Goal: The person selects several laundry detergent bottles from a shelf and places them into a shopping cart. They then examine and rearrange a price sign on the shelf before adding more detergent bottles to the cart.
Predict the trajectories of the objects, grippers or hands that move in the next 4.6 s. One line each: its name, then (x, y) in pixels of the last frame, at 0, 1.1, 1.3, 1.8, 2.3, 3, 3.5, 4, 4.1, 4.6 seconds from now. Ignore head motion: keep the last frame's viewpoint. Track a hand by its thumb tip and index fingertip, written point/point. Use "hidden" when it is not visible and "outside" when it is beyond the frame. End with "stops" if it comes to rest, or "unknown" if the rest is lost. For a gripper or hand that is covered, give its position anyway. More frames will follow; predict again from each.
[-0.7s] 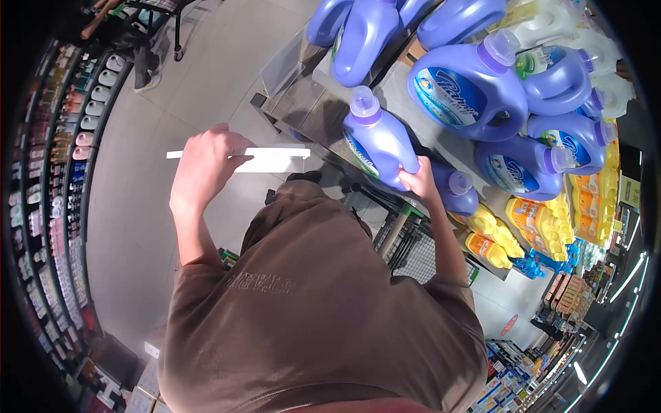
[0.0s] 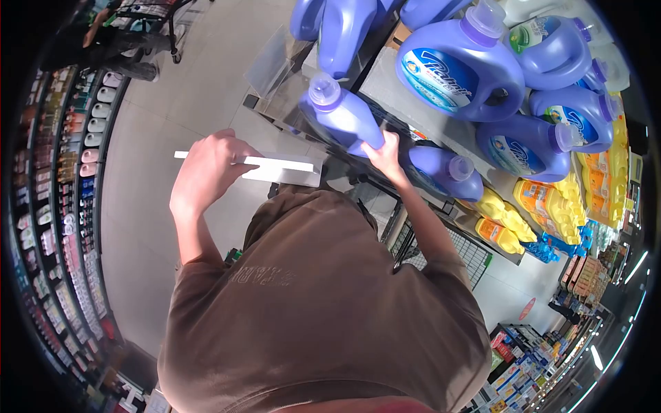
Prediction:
purple laundry detergent bottle: (346, 119) (318, 95) stops
price sign with red numbers: (263, 167) (388, 161) (414, 164) (407, 147) (393, 140) (388, 138) stops
purple laundry detergent bottle: (447, 171) (447, 171) (447, 171) (447, 171) (447, 171) (458, 183) (464, 192) (478, 199) stops
left hand: (245, 167)/(254, 156) (377, 157)/(376, 151) (406, 156)/(409, 149) (415, 136)/(421, 127) (412, 145)/(417, 136) (393, 194)/(398, 172) (430, 205)/(424, 159) (343, 159)/(328, 144) (341, 155)/(324, 141) (358, 149)/(342, 136)
right hand: (361, 144)/(365, 134) (398, 183)/(402, 176) (375, 185)/(387, 179) (361, 153)/(358, 154) (379, 140)/(372, 135) (474, 205)/(491, 197) (471, 206)/(483, 197) (454, 183)/(478, 172) (436, 163)/(453, 146) (438, 153)/(443, 144)

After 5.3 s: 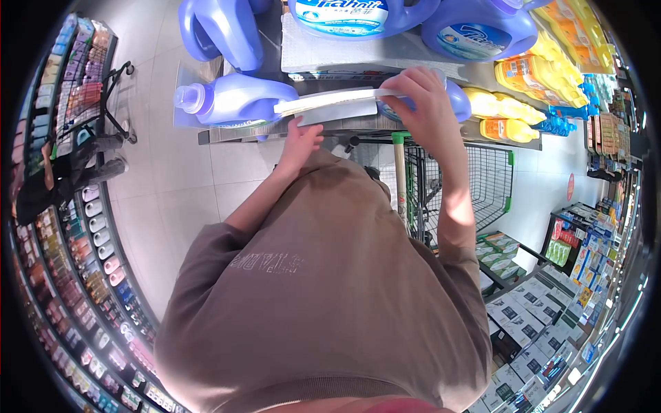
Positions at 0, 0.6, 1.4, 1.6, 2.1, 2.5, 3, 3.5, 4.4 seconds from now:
price sign with red numbers: (336, 104) (357, 86) (329, 71) stops
purple laundry detergent bottle: (449, 101) (449, 101) (449, 101) (449, 101) (419, 98) (405, 96) (409, 92) stops
wire shopping cart with green trim: (475, 189) (475, 189) (475, 189) (475, 189) (475, 189) (475, 189) (475, 189) (475, 189) (499, 231)
left hand: (317, 127)/(302, 118) (277, 93)/(280, 73) (338, 132)/(326, 115) (337, 129)/(322, 114) (336, 131)/(336, 99) (342, 132)/(338, 99) (340, 131)/(342, 101) (394, 166)/(405, 151) (439, 194)/(439, 180)
right hand: (387, 97)/(391, 88) (400, 85)/(406, 77) (376, 56)/(378, 38) (450, 68)/(459, 58) (447, 80)/(451, 80) (435, 75)/(437, 74) (447, 87)/(463, 79) (400, 237)/(418, 235) (422, 248)/(429, 253)

